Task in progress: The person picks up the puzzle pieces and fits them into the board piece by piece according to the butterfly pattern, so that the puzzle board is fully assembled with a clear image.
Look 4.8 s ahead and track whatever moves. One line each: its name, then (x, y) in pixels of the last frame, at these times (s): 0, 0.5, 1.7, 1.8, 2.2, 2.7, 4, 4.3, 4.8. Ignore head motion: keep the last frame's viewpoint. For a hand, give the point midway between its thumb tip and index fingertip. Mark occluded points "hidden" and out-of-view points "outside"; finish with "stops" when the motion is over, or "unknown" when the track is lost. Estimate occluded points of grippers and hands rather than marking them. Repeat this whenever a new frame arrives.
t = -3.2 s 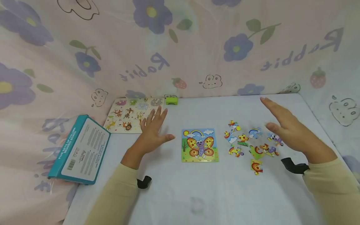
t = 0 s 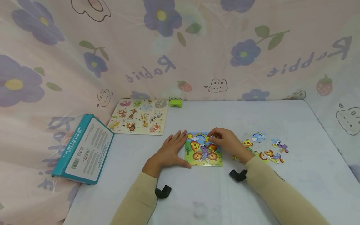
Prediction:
puzzle piece with yellow sun: (207, 139) (194, 138) stops
right hand: (210, 139) (202, 140) (193, 149) (194, 148) (208, 139) (245, 124) (235, 143) (234, 142) (235, 139)

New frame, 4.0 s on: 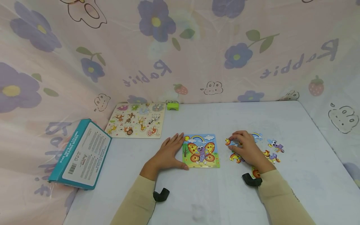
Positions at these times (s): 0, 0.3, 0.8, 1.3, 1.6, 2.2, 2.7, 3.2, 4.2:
puzzle piece with white cloud: (231, 143) (231, 143) (232, 141) (231, 135) (224, 140) (209, 141) stops
right hand: (231, 144) (231, 143) (231, 140) (233, 134) (227, 137) (211, 144) (211, 146) (209, 153) (218, 144)

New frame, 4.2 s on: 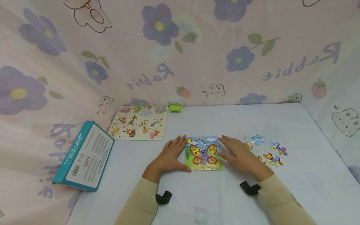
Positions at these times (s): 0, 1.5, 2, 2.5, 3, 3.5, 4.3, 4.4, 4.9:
puzzle piece with rainbow: (258, 140) (258, 140) (257, 141) (258, 141) (255, 138) (221, 147) (199, 142) stops
right hand: (221, 146) (260, 140) (259, 139) (260, 139) (260, 133) (227, 143) (205, 140) (205, 140) (203, 151)

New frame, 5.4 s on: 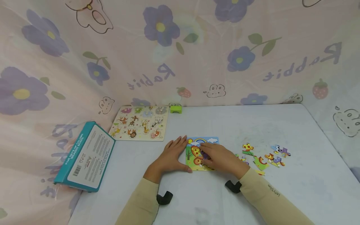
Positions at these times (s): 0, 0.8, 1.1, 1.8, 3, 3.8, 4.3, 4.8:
puzzle piece with yellow wing: (241, 159) (241, 159) (241, 159) (240, 161) (220, 160) (214, 151) stops
right hand: (202, 155) (240, 140) (257, 140) (238, 160) (225, 156) (217, 153) (213, 164) (224, 155)

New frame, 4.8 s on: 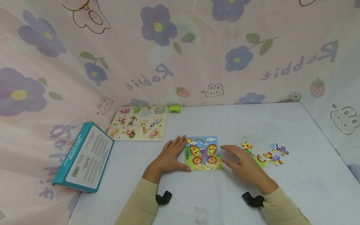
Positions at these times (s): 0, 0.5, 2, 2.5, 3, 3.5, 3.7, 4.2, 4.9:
puzzle piece with tree and wing: (246, 147) (246, 147) (246, 148) (248, 147) (247, 148) (228, 156) (222, 159) (205, 157) (193, 151)
right hand: (223, 154) (256, 141) (251, 151) (253, 146) (252, 147) (236, 155) (229, 157) (211, 158) (200, 152)

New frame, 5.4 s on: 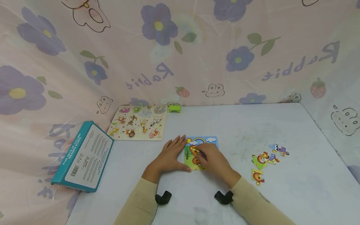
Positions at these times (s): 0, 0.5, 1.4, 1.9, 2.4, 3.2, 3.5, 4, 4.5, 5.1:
green corner puzzle piece: (259, 161) (259, 161) (259, 161) (259, 161) (259, 161) (259, 161) (259, 162) (257, 162) (247, 163) (218, 168)
right hand: (198, 154) (193, 162) (194, 163) (217, 156) (261, 147) (259, 157) (260, 162) (259, 159) (250, 159) (220, 166)

